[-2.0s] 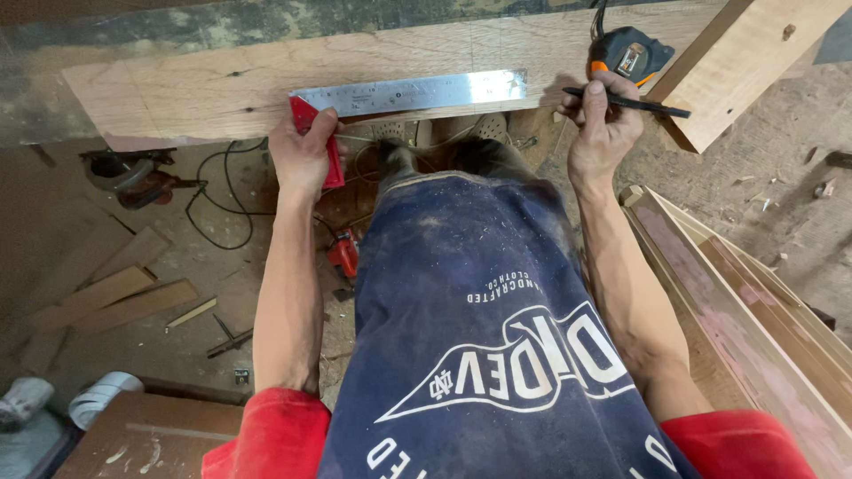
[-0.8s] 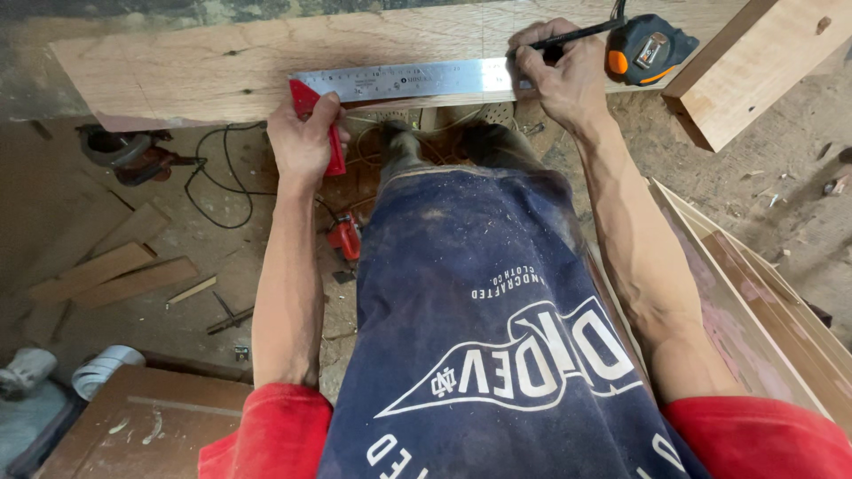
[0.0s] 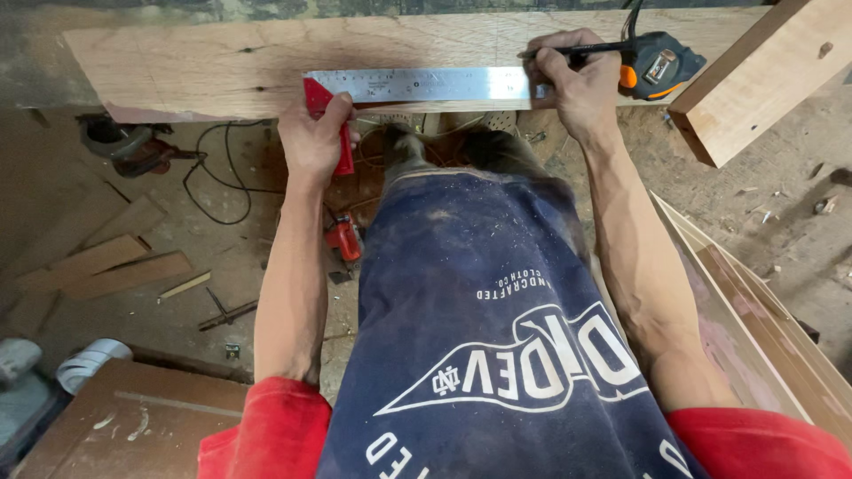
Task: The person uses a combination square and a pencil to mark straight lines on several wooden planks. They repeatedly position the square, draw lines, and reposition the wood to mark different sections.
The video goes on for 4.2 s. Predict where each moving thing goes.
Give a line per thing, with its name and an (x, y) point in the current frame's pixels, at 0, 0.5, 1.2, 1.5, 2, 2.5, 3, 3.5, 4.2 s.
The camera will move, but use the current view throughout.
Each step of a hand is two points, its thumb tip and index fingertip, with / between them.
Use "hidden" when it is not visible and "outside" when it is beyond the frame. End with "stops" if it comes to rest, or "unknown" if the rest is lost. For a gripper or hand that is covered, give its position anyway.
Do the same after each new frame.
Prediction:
steel try square with red handle: (402, 87) (401, 87) (398, 88) (397, 86) (396, 86) (396, 86) (397, 66) (473, 36) (489, 21)
black pencil: (580, 49) (581, 48) (584, 50) (581, 49) (571, 50) (569, 50) (582, 41) (533, 146) (591, 152)
left hand: (342, 96)/(344, 104) (343, 98)/(343, 102) (340, 97)/(340, 101) (338, 96)/(341, 104) (338, 95)/(339, 104) (339, 95)/(340, 104) (325, 95)/(321, 95) (462, 163)/(483, 112) (442, 153)/(476, 103)
right hand: (543, 49)/(542, 48) (547, 48)/(548, 47) (548, 46)/(548, 46) (549, 48)/(548, 47) (527, 63)/(523, 58) (517, 60)/(516, 52) (557, 31)/(541, 40) (486, 144)/(503, 164) (577, 142)/(547, 144)

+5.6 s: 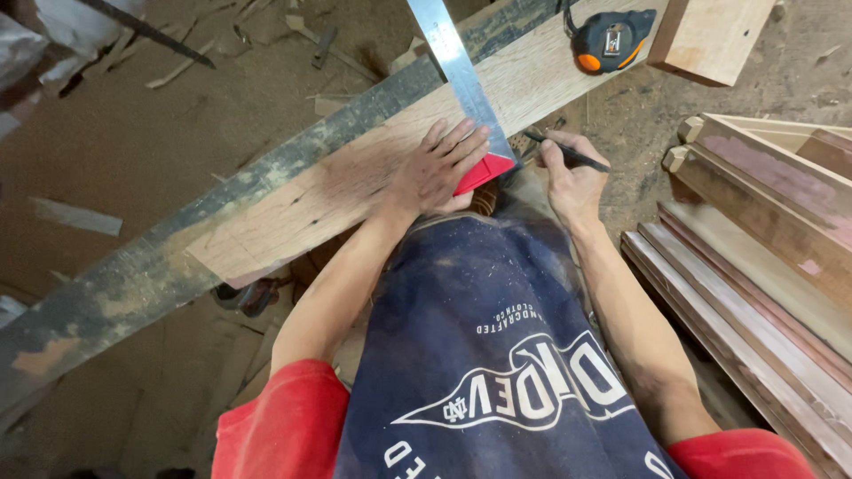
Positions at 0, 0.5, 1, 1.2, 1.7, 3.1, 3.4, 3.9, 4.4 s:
steel try square with red handle: (469, 90) (463, 83) (461, 80) (463, 80) (467, 82) (762, 126) (722, 133) (721, 120) (773, 154)
black pencil: (567, 150) (531, 105) (511, 94) (536, 142) (733, 87) (708, 180) (701, 166) (712, 177) (730, 196)
long pale wooden plank: (486, 100) (486, 100) (486, 100) (486, 100) (486, 100) (486, 100) (486, 100) (486, 100) (511, 80)
left hand: (471, 194)/(486, 144) (466, 205)/(483, 146) (468, 197)/(484, 145) (467, 195)/(483, 143) (482, 187)/(489, 155) (715, 203)/(748, 177) (719, 175)/(737, 147) (703, 168)/(714, 144) (441, 167)/(446, 98)
right hand: (547, 142)/(548, 137) (514, 101)/(513, 89) (494, 89)/(493, 76) (519, 136)/(516, 130) (694, 77)/(735, 76) (744, 158)/(702, 148) (696, 155)/(673, 151) (717, 138)/(684, 138) (694, 185)/(731, 158)

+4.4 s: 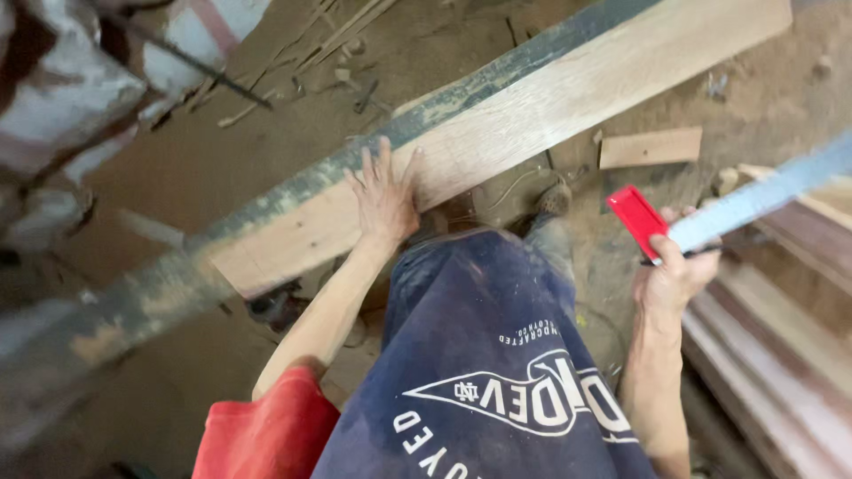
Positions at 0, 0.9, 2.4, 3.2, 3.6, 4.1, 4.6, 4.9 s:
steel try square with red handle: (732, 213) (375, 85) (374, 84) (385, 86) (385, 87) (381, 85) (390, 83) (391, 85)
black pencil: (692, 251) (462, 163) (469, 170) (449, 157) (439, 150) (451, 163) (479, 160) (456, 148)
long pale wooden plank: (499, 133) (444, 148) (443, 149) (447, 142) stops
left hand: (420, 205)/(422, 147) (382, 204)/(395, 149) (382, 197)/(407, 164) (390, 195)/(412, 162) (392, 195)/(414, 162) (391, 197)/(414, 165) (398, 193)/(420, 161) (398, 196)/(420, 162)
right hand: (656, 238)/(694, 214) (418, 163)/(437, 175) (419, 175)/(443, 185) (430, 146)/(445, 148) (424, 141)/(431, 137) (434, 148)/(438, 145) (464, 149)/(470, 150) (440, 136)/(447, 138)

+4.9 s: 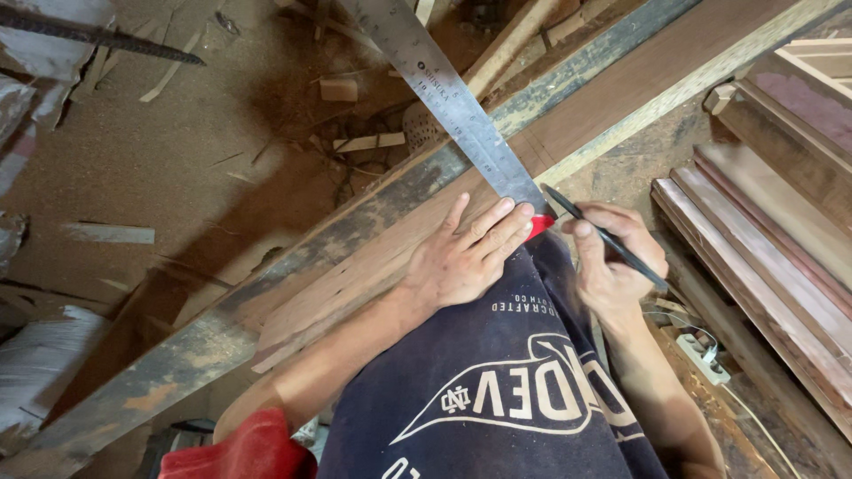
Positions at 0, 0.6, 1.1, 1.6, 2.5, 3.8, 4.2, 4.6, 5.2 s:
steel try square with red handle: (461, 114) (477, 103) (474, 107) (477, 107) (476, 104) (486, 100) (486, 100) (486, 100) (478, 99)
black pencil: (606, 238) (642, 233) (626, 225) (615, 219) (634, 236) (627, 228) (618, 230) (618, 219) (618, 206)
left hand: (499, 258)/(529, 224) (515, 251)/(546, 215) (514, 251)/(542, 216) (514, 249)/(544, 215) (514, 251)/(544, 216) (518, 251)/(553, 215) (522, 250)/(555, 214) (520, 244)/(552, 212) (522, 242)/(550, 211)
right hand: (579, 220)/(584, 216) (617, 217)/(619, 214) (602, 212)/(604, 206) (585, 201)/(593, 198) (602, 214)/(607, 215) (602, 208)/(611, 207) (593, 210)/(602, 209) (639, 215)/(624, 222) (558, 210)/(584, 231)

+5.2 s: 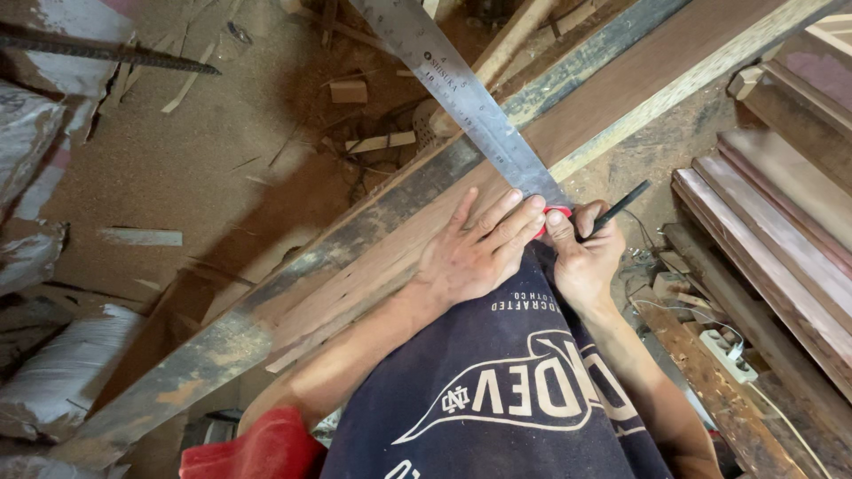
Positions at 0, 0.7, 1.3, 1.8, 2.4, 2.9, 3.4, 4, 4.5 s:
steel try square with red handle: (470, 106) (482, 112) (472, 103) outside (576, 125) (559, 359) (654, 468) (698, 244) outside
black pencil: (614, 210) (634, 233) (601, 189) outside (724, 76) (820, 289) outside outside outside
long pale wooden plank: (530, 157) (541, 157) (574, 169) (441, 238) (396, 302) (507, 442) outside outside (401, 305)
left hand: (518, 248)/(543, 217) (518, 251)/(539, 218) (526, 262)/(543, 224) (464, 239)/(461, 215) (520, 229)/(499, 225) (535, 468)/(500, 407) outside outside (532, 225)/(520, 207)
right hand: (553, 215)/(579, 236) (611, 213)/(609, 208) (550, 210)/(589, 215) outside (677, 103)/(721, 110) (735, 309)/(793, 295) (770, 400)/(834, 391) (805, 218)/outside outside

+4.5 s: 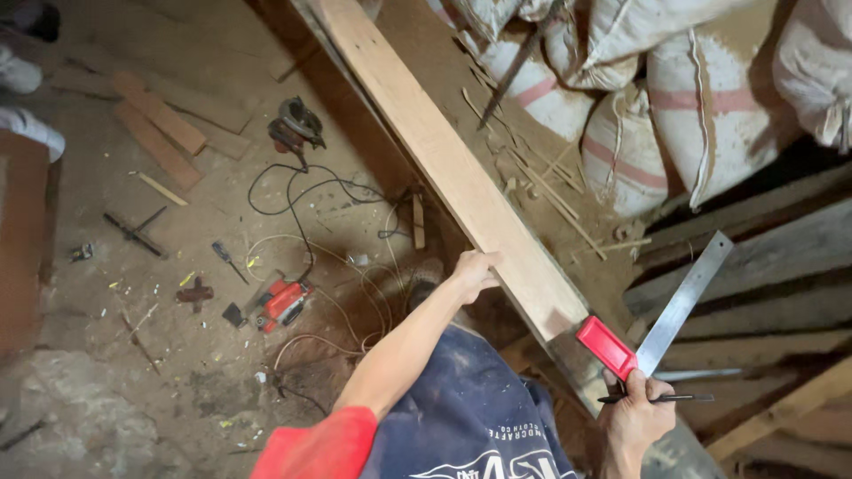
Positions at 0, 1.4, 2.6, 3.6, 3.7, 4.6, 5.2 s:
steel try square with red handle: (670, 319) (597, 347) (601, 308) (612, 305) (612, 305) (614, 306) (709, 308)
black pencil: (655, 398) (535, 406) (581, 399) (605, 361) (604, 361) (584, 362) (679, 396)
long pale wooden plank: (446, 166) (503, 182) (535, 205) (547, 203) (548, 203) (542, 172) (477, 109)
left hand: (501, 255)/(501, 254) (505, 225)/(536, 232) (528, 313)/(569, 333) (540, 308)/(582, 330) (542, 307)/(583, 329) (574, 292)/(600, 283) (483, 110)/(475, 90)
right hand: (637, 372)/(647, 389) (532, 376)/(525, 393) (597, 407)/(576, 390) (611, 356)/(604, 354) (611, 355)/(602, 353) (569, 329)/(574, 353) (666, 363)/(677, 389)

